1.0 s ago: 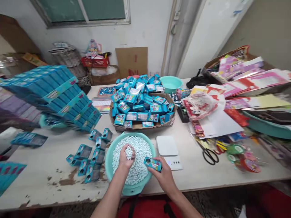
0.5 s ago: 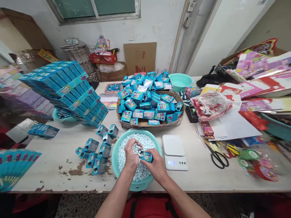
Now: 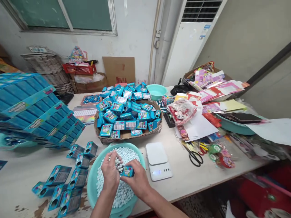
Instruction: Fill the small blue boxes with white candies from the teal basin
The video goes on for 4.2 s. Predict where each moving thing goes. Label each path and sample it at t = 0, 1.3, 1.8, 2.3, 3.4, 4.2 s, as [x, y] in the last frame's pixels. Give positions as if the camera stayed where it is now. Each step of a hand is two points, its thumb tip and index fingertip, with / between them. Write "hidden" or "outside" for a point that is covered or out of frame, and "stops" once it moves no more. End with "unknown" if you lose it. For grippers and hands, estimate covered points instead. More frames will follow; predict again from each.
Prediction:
small blue candy box: [127, 172] [132, 166] [168, 146] [160, 139] [146, 163] [161, 152]
left hand: [116, 149]/[115, 154] [115, 149]/[116, 153] [116, 162]/[116, 164] unknown
right hand: [122, 176]/[125, 166] [129, 171]/[132, 162] [166, 144]/[168, 141] [159, 139]/[161, 134] [142, 168]/[144, 159] [161, 153]/[163, 146]

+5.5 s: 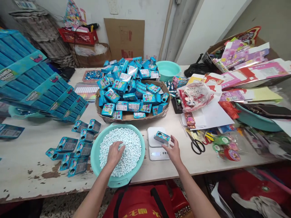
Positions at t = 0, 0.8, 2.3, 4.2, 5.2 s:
small blue candy box: [162, 138] [140, 142] [47, 162] stops
small blue candy box: [139, 115] [139, 115] [139, 115] [133, 110] [166, 144]
left hand: [125, 146]/[123, 144] [126, 134]/[131, 134] [127, 138]/[127, 138] [111, 143]/[111, 138] [124, 139]/[124, 142]
right hand: [163, 143]/[169, 136] [139, 146]/[141, 140] [179, 158]/[180, 157] [133, 111]/[133, 105] [168, 142]/[169, 142]

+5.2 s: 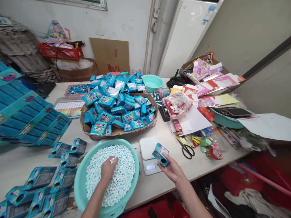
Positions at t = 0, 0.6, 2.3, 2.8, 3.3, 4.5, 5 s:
small blue candy box: [161, 154] [178, 163] hidden hidden [195, 190] [119, 171] [119, 168]
left hand: [116, 157]/[116, 159] [109, 154]/[111, 156] unknown
right hand: [162, 153]/[163, 153] [182, 167]/[182, 163] unknown

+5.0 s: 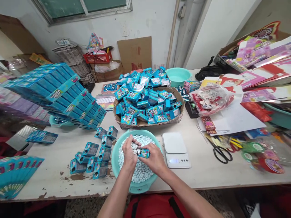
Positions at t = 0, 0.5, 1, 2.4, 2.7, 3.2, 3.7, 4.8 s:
small blue candy box: [143, 153] [145, 152] [145, 152] [145, 155] [146, 153] [144, 149] [143, 151] [149, 152]
left hand: [133, 135]/[134, 141] [136, 134]/[138, 142] [137, 135]/[139, 139] [131, 137]/[132, 141] [133, 135]/[134, 139] [133, 134]/[135, 139] [134, 133]/[134, 138] [145, 148]/[145, 144]

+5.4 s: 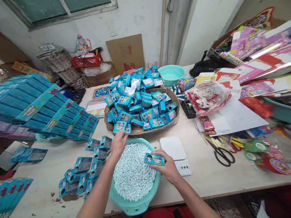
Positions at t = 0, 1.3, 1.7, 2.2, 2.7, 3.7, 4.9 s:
small blue candy box: [155, 159] [175, 147] stops
small blue candy box: hidden [150, 177] [183, 188] [215, 182] [189, 195] [140, 172] [141, 170]
left hand: [127, 136]/[129, 133] [146, 167]/[147, 168] [145, 178]/[143, 166] [141, 157]/[141, 154] [131, 154]/[133, 155] [126, 155]/[129, 158] [128, 152]/[131, 153]
right hand: [151, 165]/[153, 155] [155, 196]/[154, 171] [185, 181]/[181, 171] [235, 173]/[213, 158] [203, 174]/[178, 171] [140, 174]/[140, 168] [140, 172]/[140, 166]

